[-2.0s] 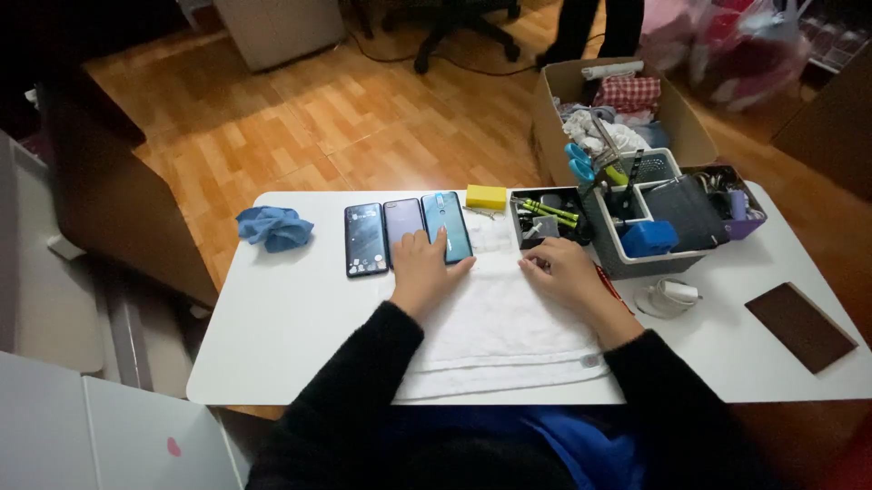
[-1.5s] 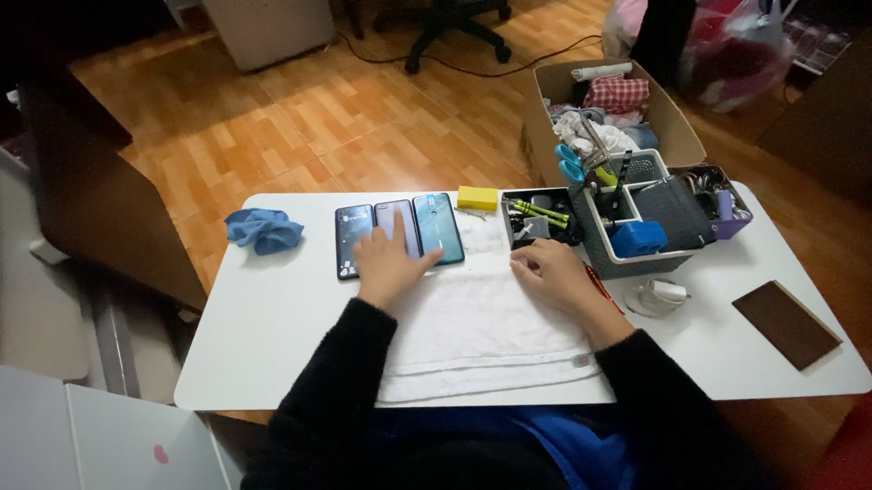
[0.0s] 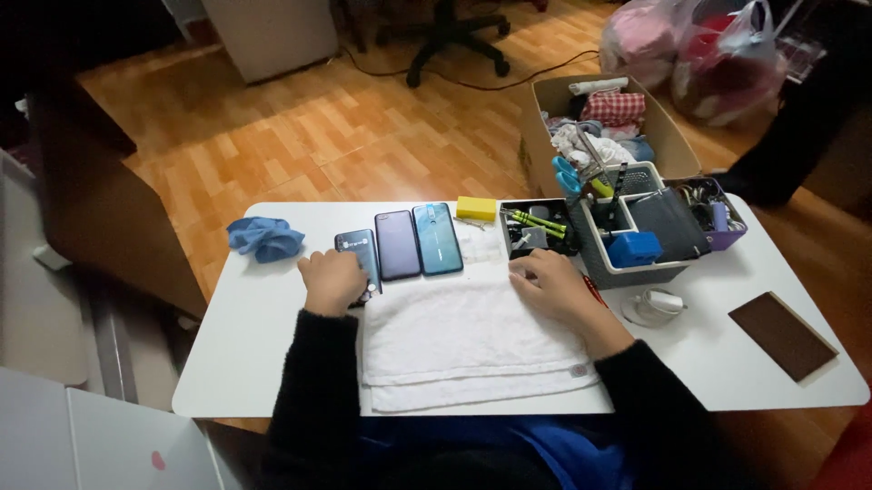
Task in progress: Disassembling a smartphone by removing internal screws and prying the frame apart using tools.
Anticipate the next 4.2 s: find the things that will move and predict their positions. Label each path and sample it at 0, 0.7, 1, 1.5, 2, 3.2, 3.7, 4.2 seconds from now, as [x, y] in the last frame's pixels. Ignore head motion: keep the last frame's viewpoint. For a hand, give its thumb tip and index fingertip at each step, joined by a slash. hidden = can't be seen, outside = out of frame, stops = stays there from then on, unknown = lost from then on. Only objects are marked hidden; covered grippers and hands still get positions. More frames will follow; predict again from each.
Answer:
dark smartphone body with orange flex cables: [358, 264] [358, 246] [359, 233] [347, 194] [337, 160] [500, 317] [490, 307] [495, 309]
dark phone back cover with stickers: [358, 263] [358, 244] [359, 232] [347, 194] [337, 159] [501, 315] [490, 306] [495, 307]
left hand: [363, 274]/[350, 273] [365, 267]/[349, 200] [359, 247]/[348, 207] [359, 204]/[328, 176] [329, 140]/[327, 156] [506, 324]/[488, 321] [510, 343]/[495, 338] [506, 339]/[493, 330]
right hand: [511, 276]/[508, 267] [514, 277]/[508, 269] [514, 281]/[510, 270] [514, 277]/[511, 268] [513, 276]/[508, 264] [507, 281]/[501, 269] [514, 338]/[506, 327] [508, 333]/[501, 321]

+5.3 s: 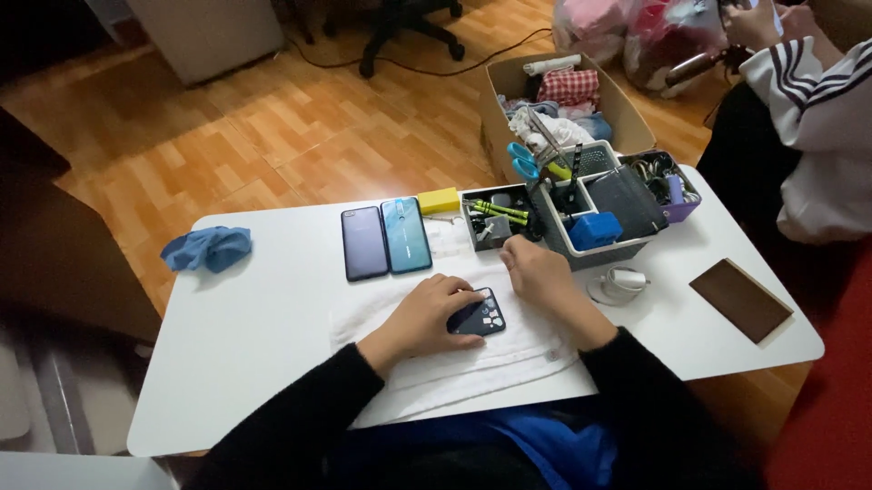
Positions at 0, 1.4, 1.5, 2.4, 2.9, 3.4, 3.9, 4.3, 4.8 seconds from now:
right hand: [505, 250]/[512, 254] [504, 294]/[501, 299] [505, 296]/[501, 298] [501, 295]/[497, 297] [501, 299]/[495, 298] [502, 296]/[499, 299] [501, 301]/[501, 304] [502, 297]/[500, 301] [498, 301]/[493, 305]

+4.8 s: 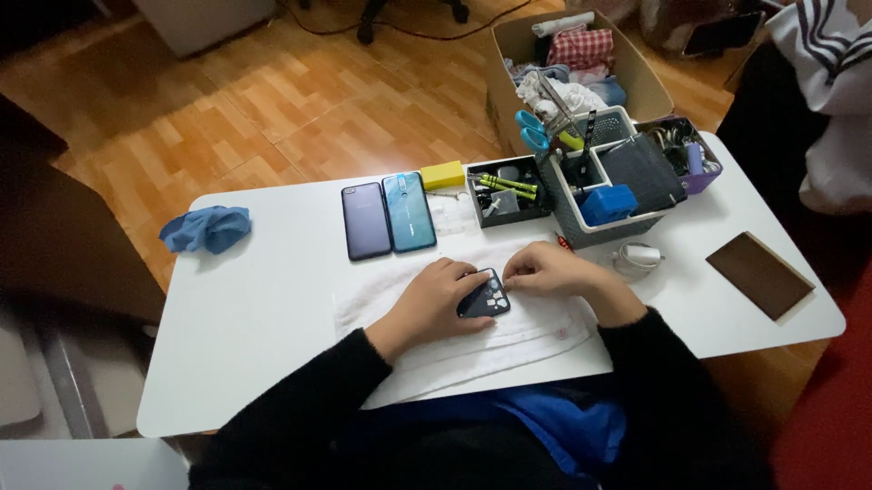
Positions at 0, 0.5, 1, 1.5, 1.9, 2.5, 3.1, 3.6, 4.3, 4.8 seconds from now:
left hand: [490, 323]/[489, 278] [491, 321]/[488, 276] [492, 326]/[490, 274] [486, 317]/[482, 264] [489, 323]/[487, 274] [490, 323]/[487, 272] [488, 322]/[488, 271] [489, 321]/[487, 272] [486, 313]/[483, 268] [465, 297]/[469, 285]

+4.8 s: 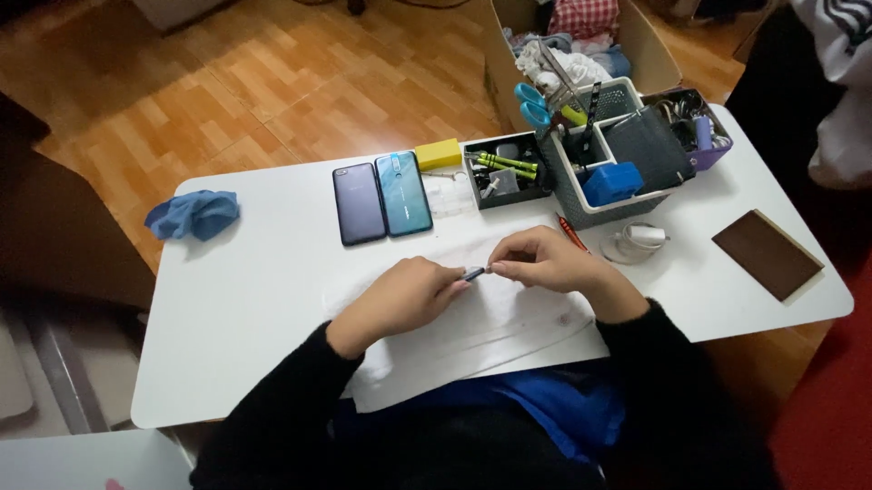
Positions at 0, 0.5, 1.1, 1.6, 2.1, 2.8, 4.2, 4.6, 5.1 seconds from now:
dark smartphone body with orange flex cables: [469, 276] [462, 275] [466, 280] [470, 285] [470, 285] [470, 284] [460, 296] [455, 284] [478, 238]
dark phone back cover with stickers: [469, 274] [462, 273] [466, 276] [470, 280] [470, 281] [470, 281] [460, 295] [455, 283] [479, 240]
left hand: [460, 287]/[465, 274] [456, 286]/[457, 272] [458, 291]/[458, 276] [466, 298]/[463, 280] [466, 298]/[461, 284] [465, 297]/[461, 283] [477, 325]/[451, 268] [466, 306]/[462, 252] [447, 248]/[476, 252]
right hand: [490, 270]/[483, 274] [484, 268]/[479, 262] [484, 273]/[481, 271] [490, 281]/[487, 278] [493, 280]/[484, 275] [493, 284]/[482, 272] [491, 257]/[488, 258] [480, 273]/[472, 272] [537, 222]/[528, 223]

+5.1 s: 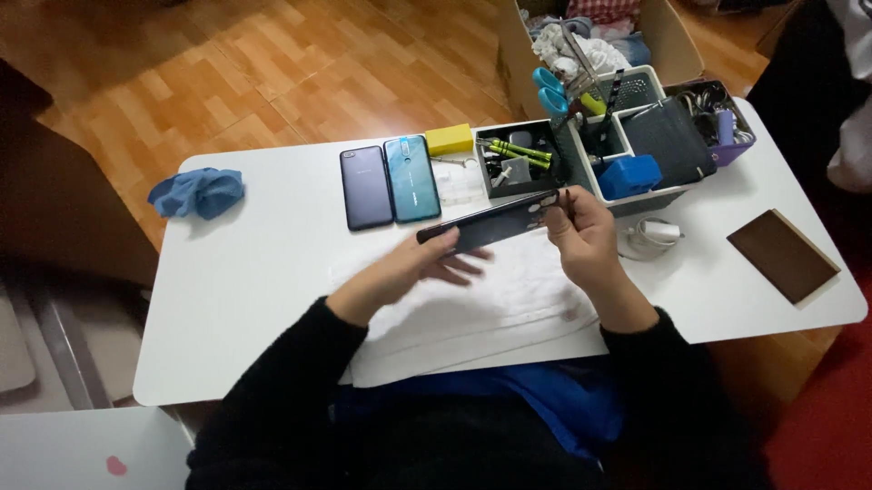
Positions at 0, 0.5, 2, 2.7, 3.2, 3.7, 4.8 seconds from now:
dark smartphone body with orange flex cables: [490, 223] [477, 267] [477, 270] [476, 268] [472, 270] [468, 285] [472, 278]
dark phone back cover with stickers: [490, 226] [477, 267] [478, 270] [477, 267] [473, 270] [470, 285] [473, 276]
left hand: [459, 233]/[487, 238] [488, 283]/[500, 256] [494, 274]/[496, 253] [491, 271]/[498, 252] [486, 265]/[501, 271] [486, 279]/[490, 284] [493, 304]/[492, 254]
right hand: [552, 209]/[542, 210] [520, 227]/[520, 209] [515, 224]/[520, 221] [519, 222]/[520, 225] [526, 222]/[524, 228] [512, 234]/[500, 240] [514, 257]/[517, 259]

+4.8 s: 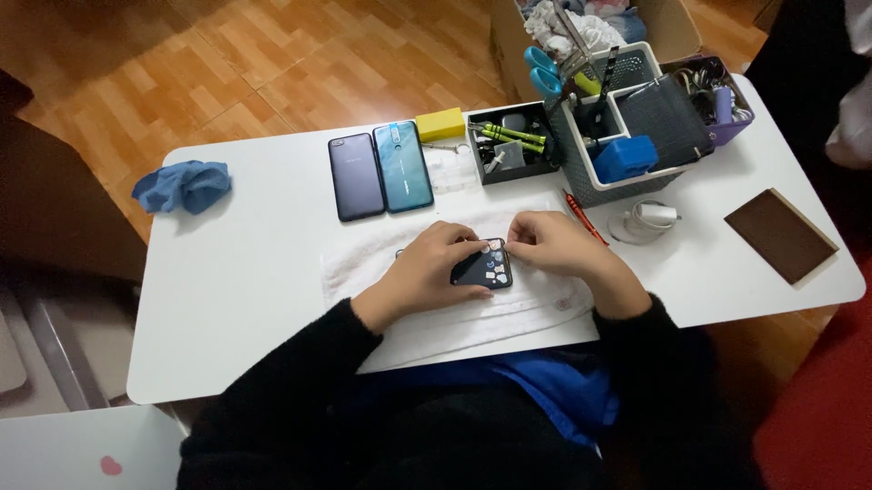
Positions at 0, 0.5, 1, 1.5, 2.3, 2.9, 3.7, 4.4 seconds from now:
dark smartphone body with orange flex cables: [467, 267] [468, 267] [469, 268] [469, 270] [475, 268] [456, 268] [450, 269] [465, 265]
dark phone back cover with stickers: [467, 265] [468, 265] [468, 266] [468, 269] [473, 266] [345, 203] [287, 184] [254, 180]
thin metal pry tool: [508, 245] [510, 246] [515, 263] [518, 279] [525, 264] [547, 243] [537, 234] hidden
left hand: [489, 293]/[487, 243] [491, 292]/[492, 252] [493, 291]/[493, 256] [489, 297]/[491, 257] [491, 291]/[491, 248] [371, 169]/[359, 146] [258, 146]/[254, 155] [210, 173]/[175, 157]
right hand: [510, 245]/[513, 247] [514, 249]/[512, 244] [521, 267]/[518, 264] [524, 282]/[521, 279] [526, 265]/[524, 262] [546, 248]/[536, 232] [461, 305]/[439, 248] [460, 308]/[450, 243]

